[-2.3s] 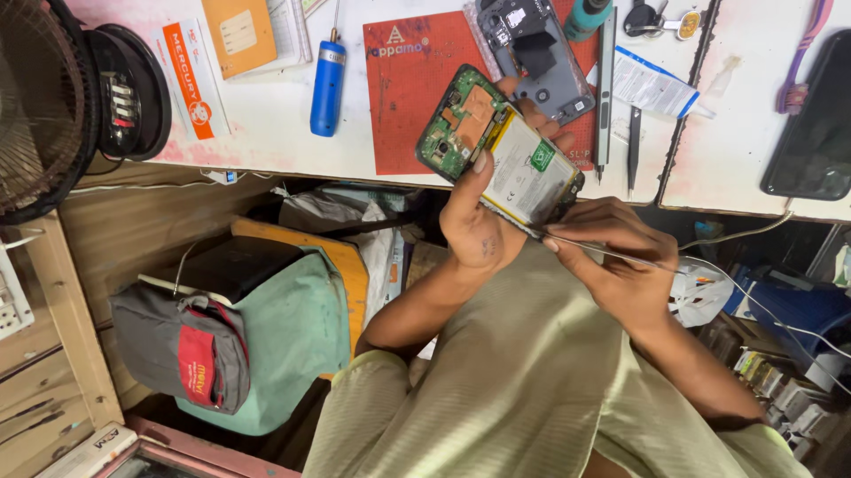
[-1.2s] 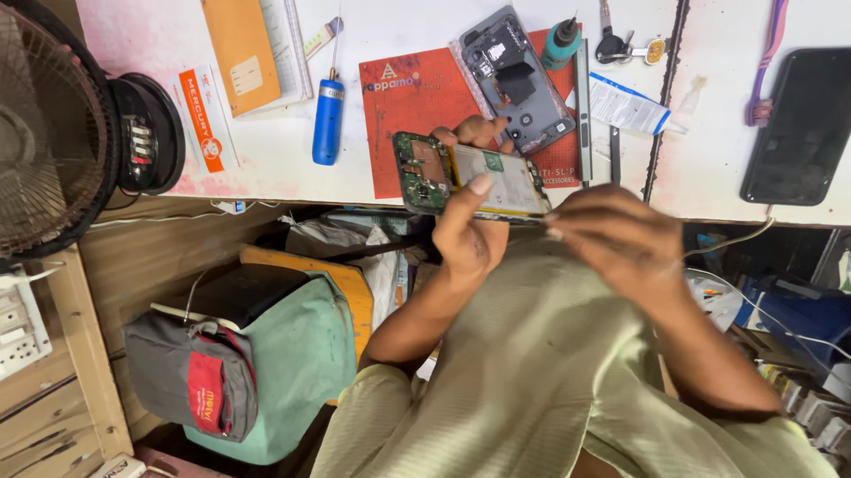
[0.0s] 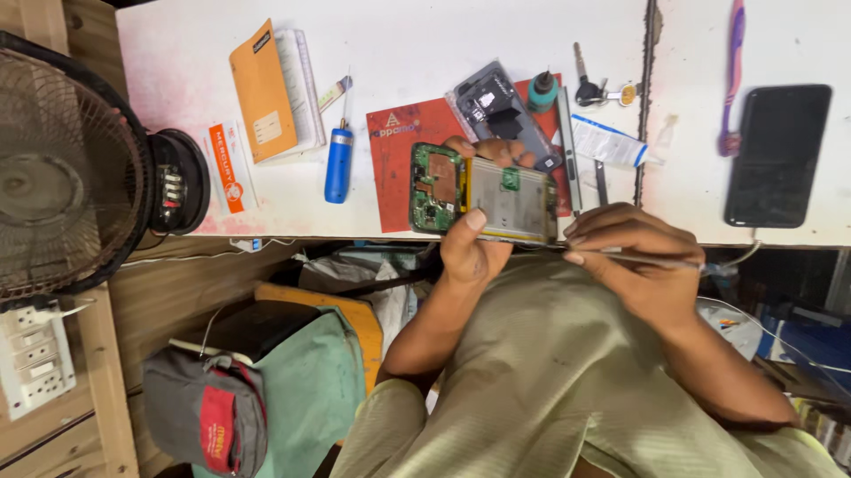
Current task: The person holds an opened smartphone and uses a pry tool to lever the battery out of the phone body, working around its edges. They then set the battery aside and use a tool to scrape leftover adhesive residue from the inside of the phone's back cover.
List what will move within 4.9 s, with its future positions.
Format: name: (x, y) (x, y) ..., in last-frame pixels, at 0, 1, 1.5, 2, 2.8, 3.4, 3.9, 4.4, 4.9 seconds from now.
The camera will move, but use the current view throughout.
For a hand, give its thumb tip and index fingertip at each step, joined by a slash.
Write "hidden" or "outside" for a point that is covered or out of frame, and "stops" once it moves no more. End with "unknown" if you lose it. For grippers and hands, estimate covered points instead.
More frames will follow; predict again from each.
opened smartphone with exposed battery: (484, 198) (525, 131) (508, 169) (489, 188) (466, 232) (524, 274) (530, 204) (568, 187) (588, 217)
flat metal pry tool with pale label: (638, 259) (642, 215) (592, 263) (568, 277) (649, 248) (612, 230) (753, 203) (718, 233) (689, 252)
left hand: (481, 214)/(471, 152) (554, 167)/(516, 101) (544, 187)/(478, 140) (536, 199)/(464, 160) (481, 292)/(435, 203) (502, 417)/(469, 269) (537, 229)/(512, 177) (599, 208)/(583, 160) (620, 226)/(616, 194)
right hand: (572, 253)/(582, 241) (573, 202)/(576, 181) (554, 222)/(561, 205) (536, 242)/(542, 225) (607, 252)/(613, 249) (577, 248)/(572, 240) (668, 199)/(679, 187) (652, 196)/(672, 178) (640, 197)/(660, 190)

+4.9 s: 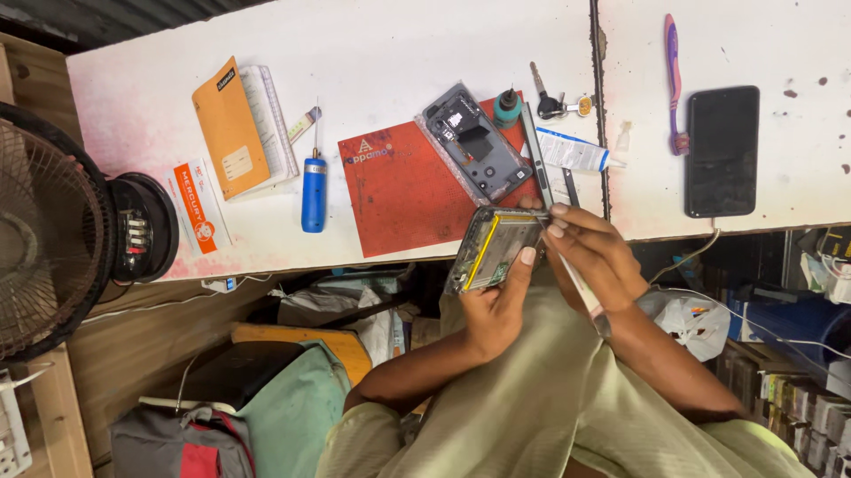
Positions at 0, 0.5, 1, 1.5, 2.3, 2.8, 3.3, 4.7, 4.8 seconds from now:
opened smartphone with exposed battery: (499, 248) (475, 257) (400, 309) (371, 322) (370, 311) (439, 263) (481, 244) (467, 265) (462, 271)
flat metal pry tool with pale label: (580, 283) (588, 243) (488, 288) (446, 300) (463, 335) (528, 276) (549, 256) (544, 264) (540, 263)
left hand: (527, 256)/(522, 226) (491, 273)/(498, 250) (421, 321)/(418, 297) (389, 328)/(387, 313) (377, 315)/(380, 301) (443, 268)/(452, 253) (488, 253)/(495, 243) (426, 255)/(465, 238) (420, 260)/(462, 243)
right hand: (539, 230)/(550, 227) (537, 257)/(536, 248) (463, 313)/(456, 301) (431, 320)/(424, 315) (436, 322)/(431, 326) (488, 273)/(491, 263) (517, 242)/(527, 235) (504, 264)/(513, 262) (501, 270)/(509, 268)

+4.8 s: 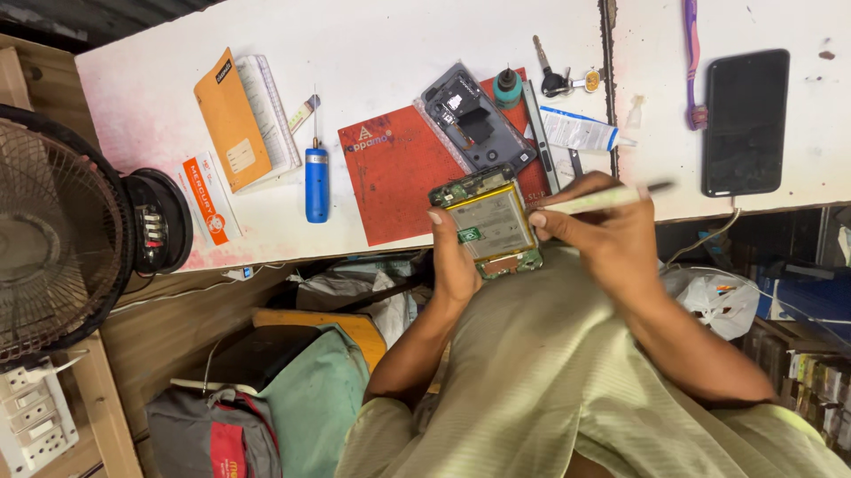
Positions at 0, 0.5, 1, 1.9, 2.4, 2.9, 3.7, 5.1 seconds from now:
opened smartphone with exposed battery: (487, 223) (455, 252) (468, 333) (466, 392) (461, 399) (469, 399) (506, 345) (538, 281)
flat metal pry tool with pale label: (598, 200) (545, 229) (569, 358) (534, 402) (529, 416) (546, 440) (587, 328) (613, 284)
left hand: (430, 211)/(484, 188) (407, 231)/(464, 221) (422, 344)/(482, 318) (455, 378)/(447, 348) (468, 385)/(447, 365) (475, 389)/(463, 368) (497, 331)/(484, 295) (496, 326)/(480, 279)
right hand: (541, 216)/(553, 212) (497, 254)/(504, 245) (512, 342)/(515, 331) (500, 403)/(502, 388) (492, 412)/(494, 401) (503, 423)/(502, 411) (560, 343)/(553, 328) (568, 299)/(575, 296)

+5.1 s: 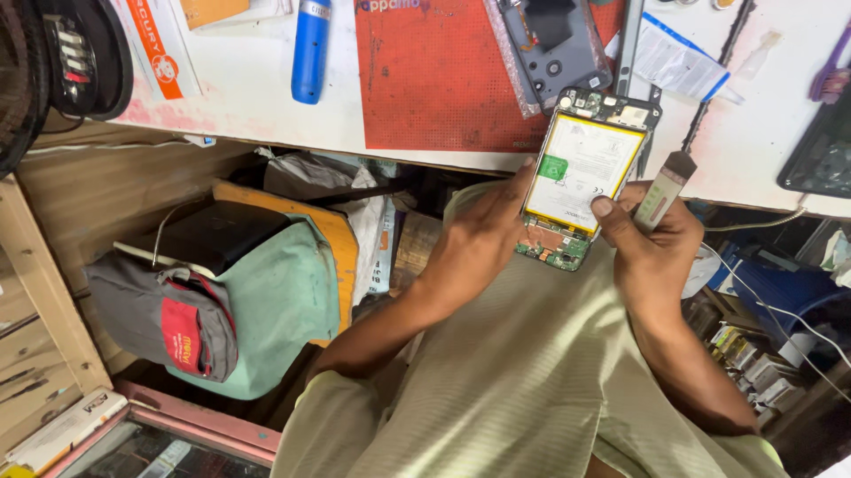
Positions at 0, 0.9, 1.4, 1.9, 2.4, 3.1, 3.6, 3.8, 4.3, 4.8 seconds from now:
opened smartphone with exposed battery: (582, 178) (596, 143) (591, 128) (595, 124) (605, 85) (612, 67) (607, 43) (616, 48) (618, 38) (612, 47)
flat metal pry tool with pale label: (660, 198) (666, 194) (663, 173) (691, 165) (699, 129) (726, 107) (745, 45) (780, 44) (755, 54) (780, 41)
left hand: (520, 217)/(526, 160) (529, 183)/(527, 159) (526, 169)/(521, 141) (525, 160)/(517, 132) (519, 98)/(519, 98) (542, 71)/(543, 57) (531, 40)/(531, 37) (545, 34)/(547, 37) (562, 15)/(554, 10) (554, 18)/(556, 7)
right hand: (604, 205)/(610, 203) (600, 186)/(614, 191) (593, 171)/(609, 176) (600, 160)/(609, 168) (603, 128)/(614, 133) (605, 104)/(618, 111) (611, 73)/(624, 79) (629, 73)/(640, 82) (616, 68)/(633, 76) (622, 69)/(637, 77)

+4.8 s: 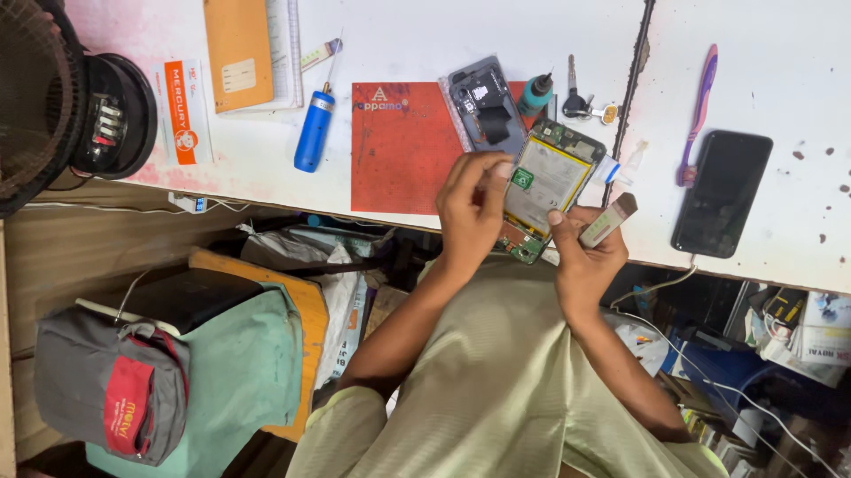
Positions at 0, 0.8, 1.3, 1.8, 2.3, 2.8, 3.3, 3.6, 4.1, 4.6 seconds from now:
opened smartphone with exposed battery: (548, 190) (537, 184) (542, 197) (506, 210) (514, 227) (525, 213) (519, 214) (520, 212) (513, 220) (524, 236)
flat metal pry tool with pale label: (606, 222) (605, 193) (607, 224) (558, 191) (516, 164) stops
left hand: (505, 170)/(506, 163) (499, 141)/(500, 140) (516, 164)/(522, 158) (472, 176)/(492, 184) (480, 193)/(499, 192) (496, 213)/(489, 188) (492, 216)/(487, 194) (495, 221)/(487, 197) (488, 220)/(480, 207) (512, 266)/(503, 247)
right hand: (556, 204)/(568, 210) (555, 184)/(564, 189) (554, 207)/(567, 209) (556, 191)/(549, 171) (529, 221)/(523, 187) (537, 218)/(544, 195) (529, 218)/(537, 194) (528, 218)/(536, 198) (522, 226)/(546, 184) (515, 264)/(516, 265)

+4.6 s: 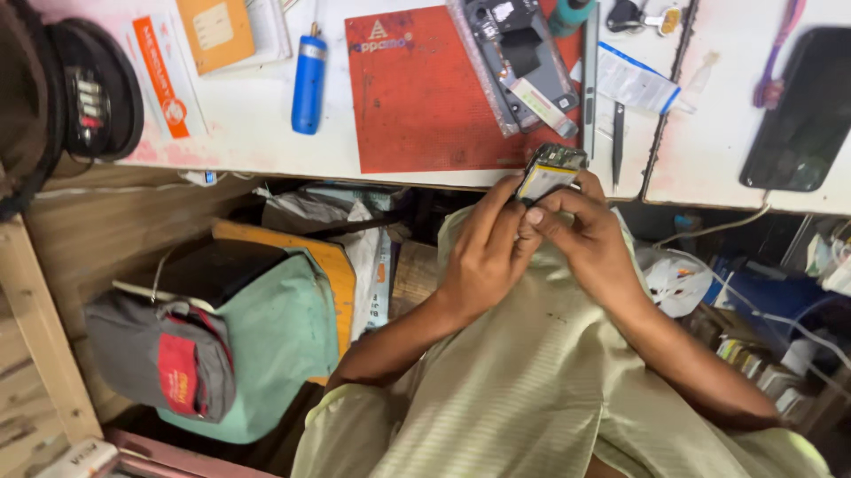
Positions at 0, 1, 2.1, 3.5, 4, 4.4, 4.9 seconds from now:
opened smartphone with exposed battery: (545, 189) (547, 216) (568, 253) (569, 305) (570, 309) (562, 306) (543, 299)
left hand: (532, 223)/(522, 205) (521, 232)/(551, 151) (559, 269)/(577, 168) (574, 306)/(605, 229) (575, 312)/(607, 232) (556, 314)/(586, 237) (496, 293)/(535, 217)
right hand: (536, 219)/(538, 219) (546, 239)/(544, 226) (563, 284)/(562, 283) (594, 323)/(594, 329) (595, 328)/(596, 332) (582, 342)/(590, 338) (602, 304)/(597, 280)

